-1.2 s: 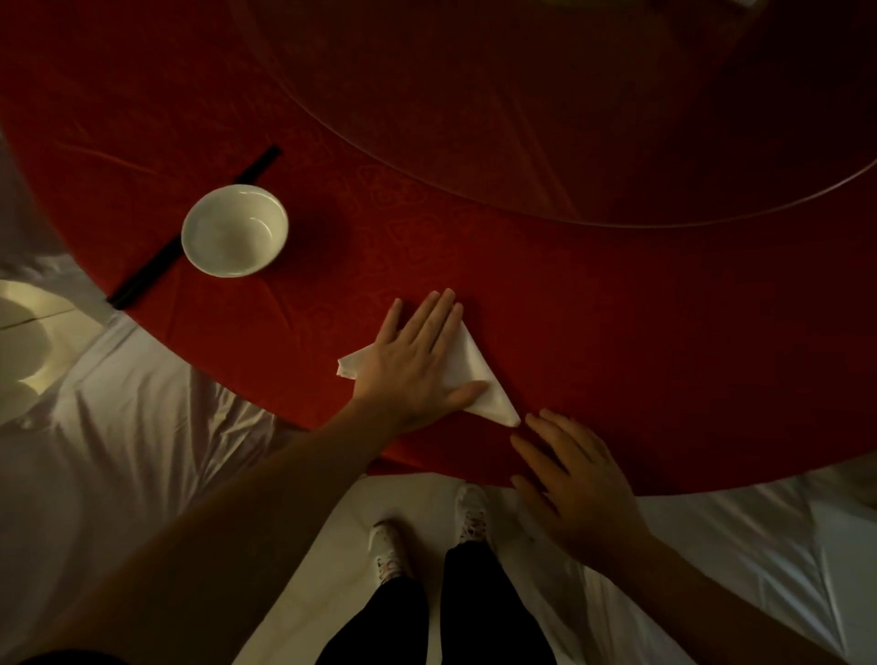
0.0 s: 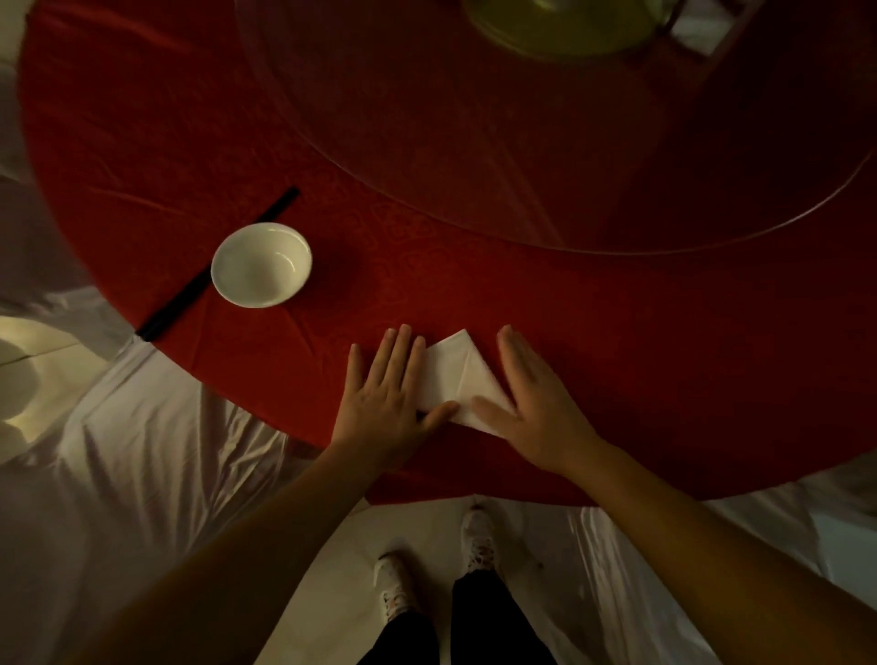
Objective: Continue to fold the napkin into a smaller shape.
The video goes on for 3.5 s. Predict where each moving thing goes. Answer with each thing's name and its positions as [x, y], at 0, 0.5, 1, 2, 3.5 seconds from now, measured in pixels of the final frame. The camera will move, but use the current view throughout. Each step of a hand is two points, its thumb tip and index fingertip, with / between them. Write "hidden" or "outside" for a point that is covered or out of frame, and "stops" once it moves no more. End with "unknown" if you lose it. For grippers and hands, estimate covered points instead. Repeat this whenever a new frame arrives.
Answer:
white folded napkin: [449, 383] [464, 396] [453, 385] [458, 397] [362, 326]
left hand: [453, 400]/[418, 335] [472, 378]/[472, 331] [448, 388]/[439, 330] [492, 453]/[467, 452] [290, 361]/[296, 349]
right hand: [470, 394]/[503, 326] [452, 424]/[482, 367] [449, 438]/[483, 364] [413, 391]/[398, 337] [367, 291]/[366, 287]

